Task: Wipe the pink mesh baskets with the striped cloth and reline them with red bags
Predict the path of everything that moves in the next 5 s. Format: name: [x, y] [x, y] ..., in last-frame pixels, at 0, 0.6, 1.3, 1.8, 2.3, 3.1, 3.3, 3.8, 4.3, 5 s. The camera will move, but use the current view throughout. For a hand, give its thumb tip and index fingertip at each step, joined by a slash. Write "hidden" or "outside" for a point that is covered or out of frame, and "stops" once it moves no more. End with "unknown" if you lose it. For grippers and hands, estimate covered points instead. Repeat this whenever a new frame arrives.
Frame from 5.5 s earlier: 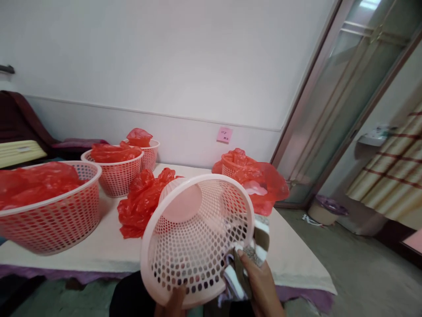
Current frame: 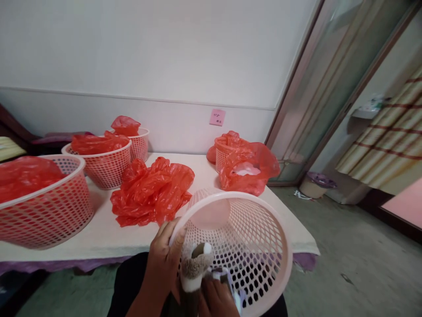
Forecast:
pink mesh basket: [231, 250] [230, 255] [229, 251] [230, 246] [226, 253] [224, 245] [221, 243] [218, 249] [220, 246] [221, 233]
striped cloth: [201, 275] [205, 251] [194, 269] [197, 270] [197, 245] [195, 271] [194, 269] [194, 243] [192, 241] [195, 257]
left hand: [181, 228]/[185, 221] [175, 249]/[180, 245] [176, 240]/[181, 230] [181, 231]/[183, 224] [173, 249]/[179, 236] [176, 224]/[180, 217] [176, 222]/[178, 220] [170, 238]/[174, 229] [175, 234]/[179, 223] [181, 225]/[180, 218]
right hand: [202, 291]/[193, 286] [213, 267]/[203, 260] [193, 282]/[185, 276] [197, 285]/[190, 273] [202, 254]/[195, 249] [195, 294]/[198, 280] [192, 285]/[189, 279] [195, 259]/[191, 257] [189, 265]/[186, 258] [187, 286]/[186, 263]

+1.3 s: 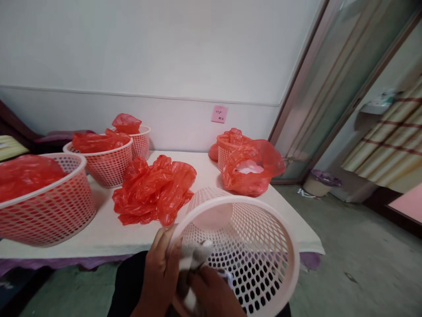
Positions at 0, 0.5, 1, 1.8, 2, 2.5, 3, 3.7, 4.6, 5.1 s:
pink mesh basket: [233, 252] [234, 247] [230, 255] [228, 246] [224, 244] [221, 250] [223, 247] [224, 234] [230, 255] [227, 247]
striped cloth: [196, 269] [199, 270] [200, 244] [198, 270] [197, 269] [196, 242] [194, 241] [198, 258] [209, 238] [199, 266]
left hand: [178, 241]/[183, 230] [183, 232]/[185, 224] [175, 250]/[180, 236] [177, 224]/[181, 217] [177, 223]/[179, 220] [171, 238]/[175, 229] [176, 234]/[181, 223] [182, 226]/[181, 218] [181, 245]/[186, 231] [183, 226]/[186, 218]
right hand: [195, 282]/[187, 276] [200, 285]/[192, 273] [204, 253]/[197, 249] [198, 294]/[201, 280] [194, 286]/[191, 279] [197, 259]/[193, 257] [191, 265]/[188, 257] [190, 287]/[188, 264] [196, 241]/[190, 234] [196, 293]/[189, 277]

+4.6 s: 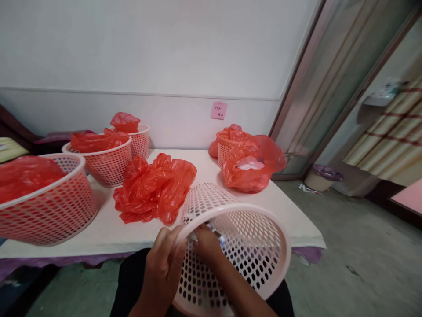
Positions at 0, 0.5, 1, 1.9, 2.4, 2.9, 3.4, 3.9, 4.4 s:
pink mesh basket: [229, 251] [226, 243] [221, 248] [222, 243] [221, 240] [226, 234] [228, 249] [226, 244] [222, 239]
striped cloth: [210, 234] [200, 262] [187, 252] [191, 255] [205, 264] [199, 255] [199, 236] [194, 241] [194, 264]
left hand: [181, 242]/[186, 228] [183, 223]/[186, 215] [171, 236]/[177, 229] [175, 224]/[178, 211] [180, 213]/[182, 201] [185, 234]/[186, 226] [180, 244]/[186, 231] [180, 232]/[184, 220] [179, 222]/[181, 218]
right hand: [196, 238]/[190, 231] [198, 288]/[190, 273] [178, 286]/[174, 264] [187, 282]/[189, 281] [207, 282]/[207, 281] [194, 286]/[193, 257] [201, 243]/[196, 237] [193, 266]/[188, 257] [195, 287]/[188, 270]

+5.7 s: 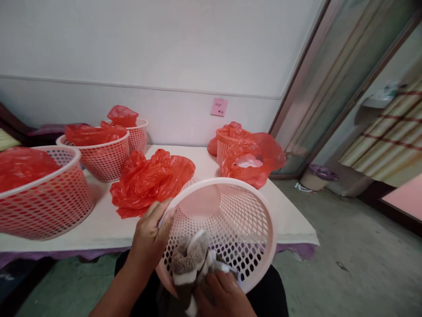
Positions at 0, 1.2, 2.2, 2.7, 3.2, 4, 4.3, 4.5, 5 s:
pink mesh basket: [218, 238] [214, 246] [214, 240] [220, 247] stops
striped cloth: [195, 267] [189, 237] [181, 248] [208, 215] [190, 257] [186, 250] [204, 247] [202, 250] hidden
left hand: [172, 211]/[175, 201] [174, 232]/[180, 217] [167, 237]/[172, 224] [181, 234]/[187, 219] [178, 223]/[183, 207] [175, 235]/[183, 222] [176, 228]/[182, 212] [179, 222]/[184, 205] [182, 211]/[186, 202]
right hand: [198, 289]/[197, 289] [188, 254]/[186, 251] [174, 283]/[168, 254] [213, 223]/[211, 220] [195, 278]/[188, 272] [181, 284]/[175, 263] [208, 271]/[208, 269] [212, 269]/[210, 268] unknown

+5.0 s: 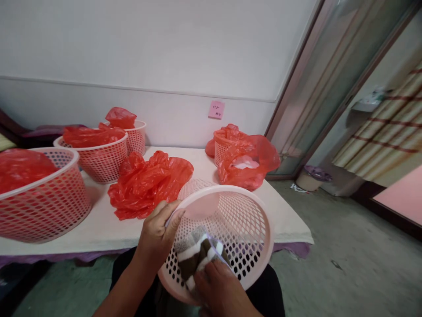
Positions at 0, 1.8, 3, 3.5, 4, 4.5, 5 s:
striped cloth: hidden [224, 245] hidden hidden [210, 203] [197, 213] [188, 207]
left hand: [181, 210]/[185, 202] [179, 228]/[182, 215] [181, 237]/[184, 221] [172, 239]/[175, 222] [170, 237]/[173, 221] [168, 239]/[171, 222] [163, 234]/[167, 218]

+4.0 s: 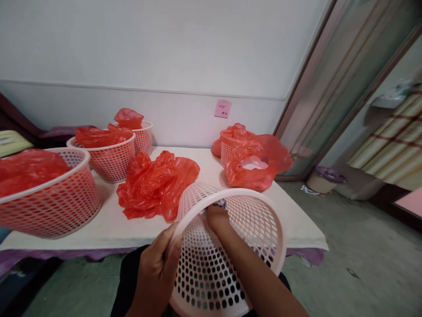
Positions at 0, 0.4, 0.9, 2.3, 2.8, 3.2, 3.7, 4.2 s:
pink mesh basket: [228, 250] [226, 251] [221, 248] [213, 251] [214, 247] [213, 244] stops
striped cloth: [217, 205] [204, 214] [195, 208] [205, 207] [193, 218] [194, 211] [200, 216] [194, 205]
left hand: [178, 240]/[181, 224] [176, 242]/[179, 225] [171, 237]/[175, 221] [164, 239]/[168, 222] [166, 237]/[171, 220] [165, 236]/[168, 220] stops
right hand: [200, 215]/[204, 213] [202, 197]/[204, 195] [182, 212]/[183, 205] [204, 196]/[209, 196] [189, 208]/[194, 204] [184, 208]/[188, 201] [190, 221]/[193, 217] [194, 190]/[196, 190]

